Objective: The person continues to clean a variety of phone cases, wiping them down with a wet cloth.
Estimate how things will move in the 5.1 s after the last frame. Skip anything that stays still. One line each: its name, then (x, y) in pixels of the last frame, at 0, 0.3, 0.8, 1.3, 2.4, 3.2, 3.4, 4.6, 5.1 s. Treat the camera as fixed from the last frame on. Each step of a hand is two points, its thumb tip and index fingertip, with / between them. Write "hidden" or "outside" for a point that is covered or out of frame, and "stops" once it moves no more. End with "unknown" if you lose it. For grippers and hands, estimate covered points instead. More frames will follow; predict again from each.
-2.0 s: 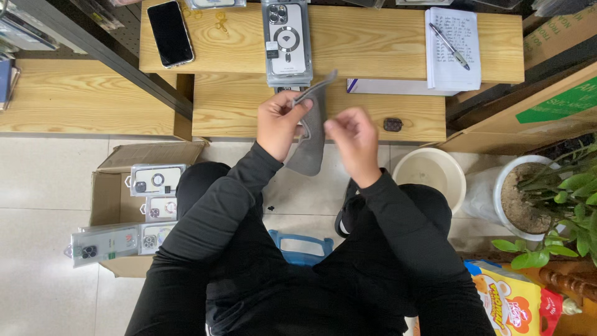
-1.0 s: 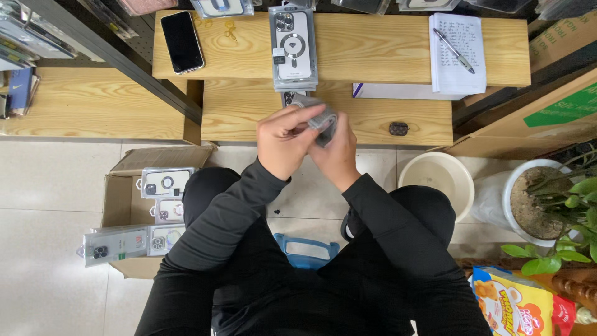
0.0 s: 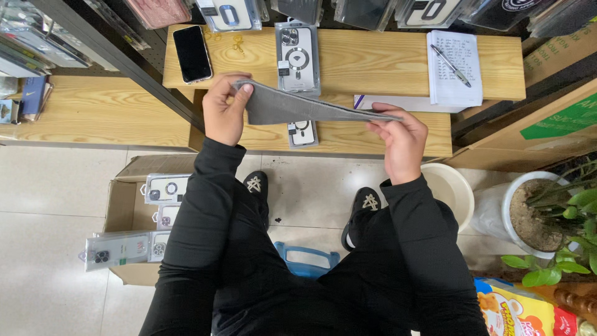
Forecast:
gray cleaning cloth: (312, 109) (324, 108) (331, 145) (347, 162) (330, 195) (317, 136) (308, 139) (325, 149) (323, 158)
left hand: (251, 88)/(252, 86) (255, 92)/(260, 94) (278, 137)/(284, 139) (294, 175)/(293, 186) (333, 187)/(332, 178) (307, 133)/(299, 126) (304, 131)/(296, 124) (300, 143)/(301, 132) (325, 160)/(319, 159)
right hand: (380, 126)/(376, 120) (402, 120)/(396, 109) (384, 137)/(369, 128) (391, 122)/(383, 118) (335, 182)/(328, 175) (331, 161)/(332, 159) (323, 159)/(328, 150) (356, 142)/(364, 131) (341, 152)/(345, 128)

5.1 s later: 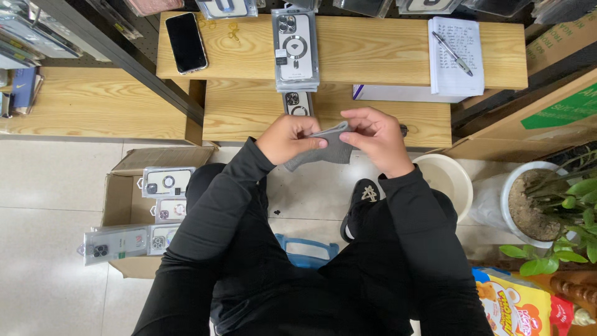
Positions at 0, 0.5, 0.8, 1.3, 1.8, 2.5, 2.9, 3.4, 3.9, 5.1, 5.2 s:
gray cleaning cloth: (323, 148) (313, 116) (328, 112) (329, 134) (325, 133) (386, 107) (393, 109) (385, 114) (395, 107) (324, 100) (317, 113)
boxed black-rimmed phone case: (298, 108) (298, 108) (298, 108) hidden hidden (299, 112) (300, 115) (299, 114) (321, 122) (304, 143) (302, 150)
left hand: (325, 150)/(319, 149) (294, 101)/(292, 106) (341, 140)/(338, 128) (316, 111)/(310, 110) (300, 104)/(301, 107) (305, 130)/(290, 126) (292, 130)/(288, 131) (299, 133)/(288, 130) (322, 145)/(314, 137) (309, 129)/(314, 91) (310, 136)/(312, 103)
right hand: (342, 142)/(345, 117) (347, 121)/(352, 120) (339, 125)/(329, 101) (342, 124)/(334, 116) (356, 116)/(340, 113) (421, 93)/(410, 98) (427, 91)/(413, 99) (416, 95)/(403, 102) (417, 94)/(409, 101) (318, 135)/(315, 99) (297, 156)/(294, 121)

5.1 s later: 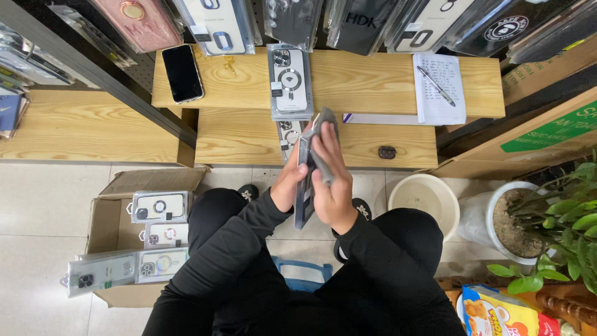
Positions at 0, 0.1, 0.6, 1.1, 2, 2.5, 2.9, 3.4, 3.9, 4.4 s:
gray cleaning cloth: (324, 140) (317, 153) (327, 161) (334, 146) (320, 167) (291, 202) (337, 175) (319, 163) (286, 215) (337, 149)
boxed black-rimmed phone case: (304, 179) (300, 183) (308, 187) (326, 184) (304, 200) (279, 161) (275, 159) (308, 197) (279, 162) (309, 184)
left hand: (308, 165)/(312, 126) (308, 167)/(308, 136) (305, 192)/(319, 148) (310, 207)/(326, 159) (293, 174)/(316, 158) (239, 139)/(286, 125) (243, 133)/(285, 126) (291, 162)/(305, 148) (240, 143)/(286, 128) (291, 156)/(320, 154)
right hand: (319, 174)/(315, 139) (298, 195)/(295, 161) (312, 214)/(322, 161) (352, 162)/(333, 140) (303, 213)/(298, 169) (282, 247)/(262, 217) (354, 166)/(358, 165) (298, 204)/(295, 163) (277, 253)/(257, 228) (335, 194)/(325, 149)

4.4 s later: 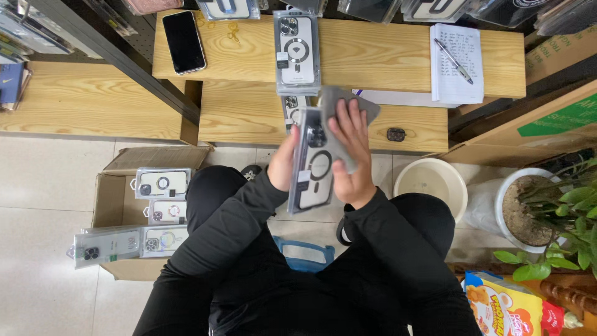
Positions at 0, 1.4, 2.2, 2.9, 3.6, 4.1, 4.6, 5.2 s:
gray cleaning cloth: (345, 121) (348, 152) (356, 138) (354, 143) (327, 185) (350, 143) (318, 201) (332, 184)
boxed black-rimmed phone case: (314, 161) (302, 142) (341, 152) (314, 156) (252, 111) (311, 172) (288, 145) (269, 110)
left hand: (296, 131)/(326, 130) (281, 138)/(294, 100) (345, 198)/(341, 140) (276, 126)/(299, 129) (214, 83)/(232, 81) (297, 124)/(314, 123) (267, 112)/(281, 110) (230, 105)/(285, 85)
right hand: (342, 169)/(332, 121) (352, 171)/(365, 148) (366, 154)/(362, 113) (360, 148)/(353, 116) (340, 178)/(335, 156) (349, 181)/(338, 137) (333, 247)/(304, 205) (348, 182)/(321, 161)

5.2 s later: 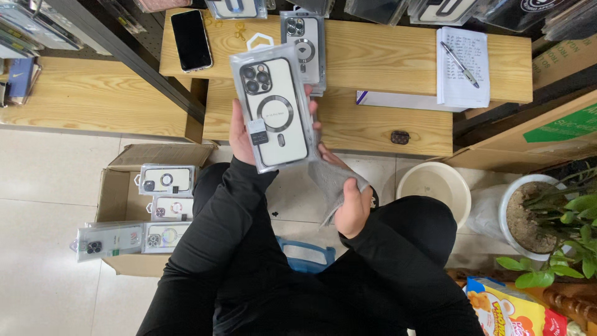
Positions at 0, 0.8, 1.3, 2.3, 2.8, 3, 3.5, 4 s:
gray cleaning cloth: (335, 184) (338, 142) (303, 173) (329, 137) (299, 175) (293, 186) (346, 168) (322, 157)
boxed black-rimmed phone case: (273, 108) (325, 149) (297, 134) (320, 167) (294, 136) (281, 126) (266, 119) (276, 133)
left hand: (235, 103)/(291, 83) (327, 155)/(323, 121) (298, 128)/(288, 104) (324, 144)/(322, 123) (294, 119)/(291, 112) (272, 106)/(276, 104) (227, 93)/(252, 96) (245, 118)/(277, 110)
right hand: (351, 182)/(325, 160) (329, 179)/(326, 140) (299, 209)/(286, 179) (332, 181)/(318, 140) (304, 215)/(285, 182) (302, 230)/(279, 199) (374, 186)/(371, 168) (306, 193)/(306, 158)

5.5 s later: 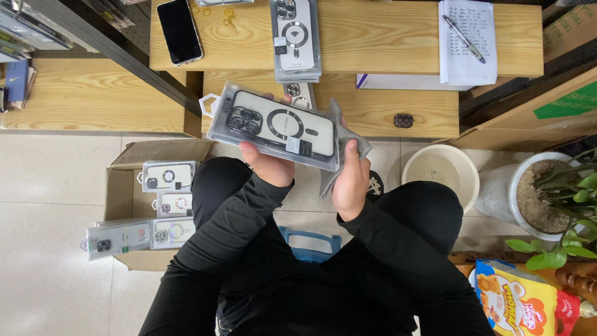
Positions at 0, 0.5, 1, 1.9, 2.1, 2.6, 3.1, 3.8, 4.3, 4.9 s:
gray cleaning cloth: (345, 147) (351, 151) (322, 163) (334, 128) (315, 146) (281, 182) (336, 166) (344, 132) (349, 126) (343, 138)
boxed black-rimmed phone case: (277, 126) (286, 111) (266, 120) (319, 168) (312, 155) (263, 122) (312, 122) (329, 153) (315, 139) (310, 133)
left hand: (243, 146)/(264, 102) (242, 123)/(255, 90) (257, 104)/(263, 87) (305, 137)/(322, 118) (282, 121)/(311, 117) (215, 95)/(271, 72) (325, 164)/(291, 84) (335, 203)/(329, 117) (308, 183)/(297, 94) (303, 180)/(288, 93)
right hand: (355, 141)/(338, 127) (353, 129)/(347, 122) (343, 152)/(328, 166) (310, 172)/(312, 127) (295, 190)/(285, 151) (276, 229)/(258, 200) (352, 189)/(330, 147) (344, 158)/(346, 110) (368, 122)/(362, 121) (342, 139)/(333, 111)

